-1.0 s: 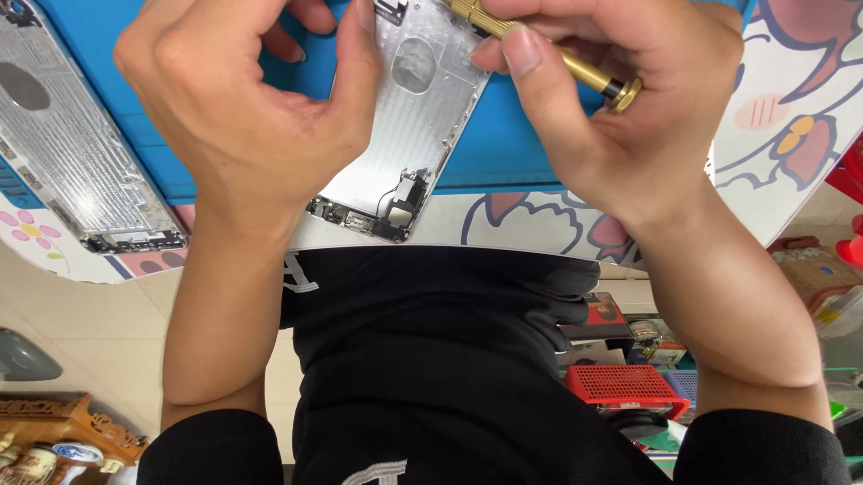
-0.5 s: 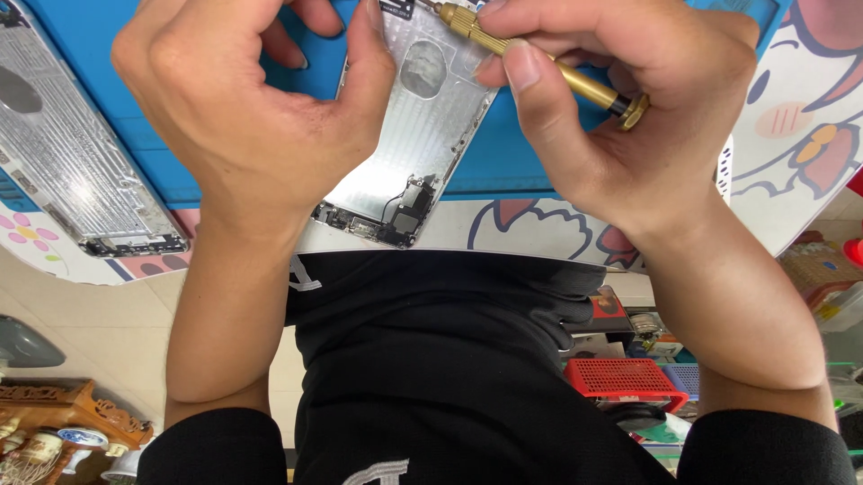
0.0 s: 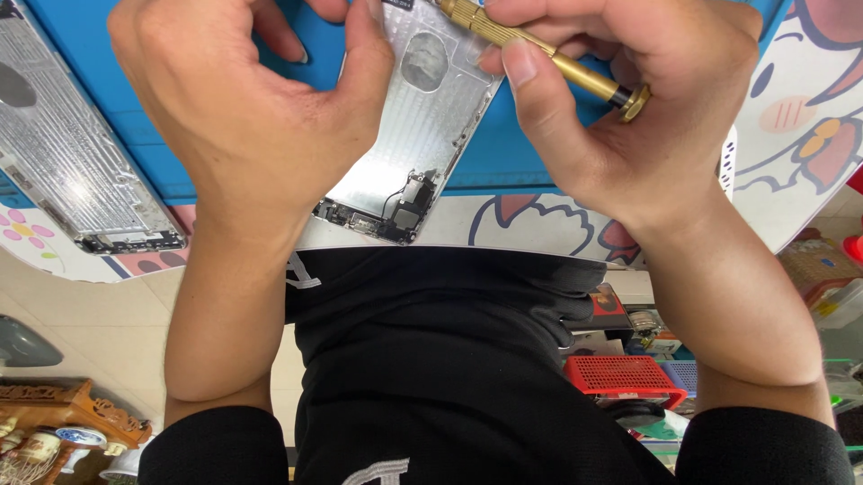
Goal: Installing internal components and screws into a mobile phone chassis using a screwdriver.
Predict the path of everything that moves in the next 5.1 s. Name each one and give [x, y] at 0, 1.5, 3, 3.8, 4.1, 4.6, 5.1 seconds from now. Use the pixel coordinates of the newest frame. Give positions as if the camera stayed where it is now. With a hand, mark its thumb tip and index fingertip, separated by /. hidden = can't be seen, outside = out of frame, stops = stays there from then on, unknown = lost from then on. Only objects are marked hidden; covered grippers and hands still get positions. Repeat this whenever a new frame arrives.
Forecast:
silver phone chassis: [410, 119] [411, 120] [402, 131] [351, 222] [324, 225] [326, 253] [326, 255]
gold precision screwdriver: [542, 53] [546, 49] [675, 44] [630, 83] [619, 76] [603, 123] [594, 143]
left hand: [345, 36]/[326, 41] [339, 32]/[320, 41] [350, 38]/[323, 59] [379, 112]/[403, 102] [376, 108]/[402, 113] [383, 142]/[402, 132] [383, 143]/[406, 115]
right hand: [546, 51]/[526, 27] [550, 54]/[518, 37] [617, 28]/[581, 39] [599, 87]/[594, 63] [561, 94]/[560, 71] [564, 124]/[550, 101] [550, 146]/[543, 132]

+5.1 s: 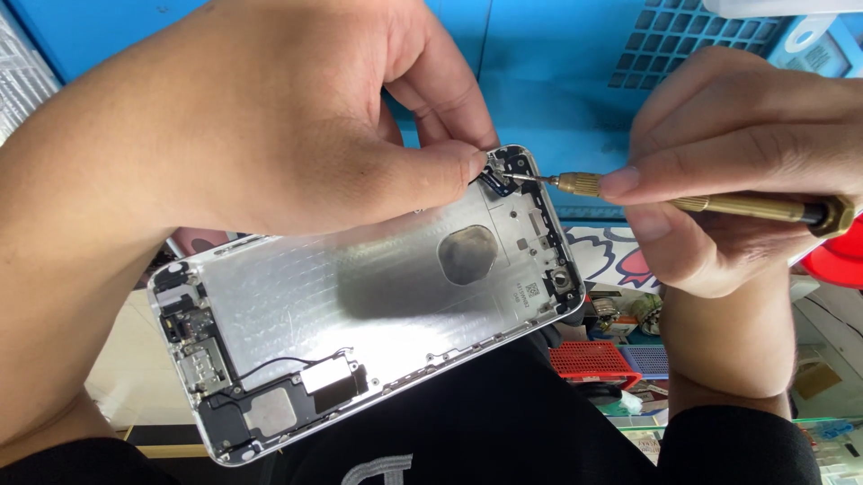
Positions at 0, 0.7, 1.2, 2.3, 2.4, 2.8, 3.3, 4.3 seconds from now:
silver phone chassis: [367, 304] [376, 306] [382, 300] [384, 302] [383, 303] [384, 302] [391, 287] [366, 264]
gold precision screwdriver: [688, 198] [676, 215] [682, 205] [683, 202] [684, 202] [679, 221] [654, 239] [598, 205]
left hand: [445, 177]/[468, 142] [448, 178]/[466, 137] [448, 171]/[466, 144] [452, 168]/[472, 143] [451, 169]/[469, 146] [450, 167]/[468, 143] [455, 150]/[464, 128] [425, 112]/[401, 129]
right hand: [627, 192]/[628, 178] [618, 211]/[618, 199] [623, 207]/[621, 194] [632, 201]/[627, 188] [632, 201]/[629, 186] [618, 209]/[619, 203] [613, 221]/[593, 209] [593, 234]/[603, 191]

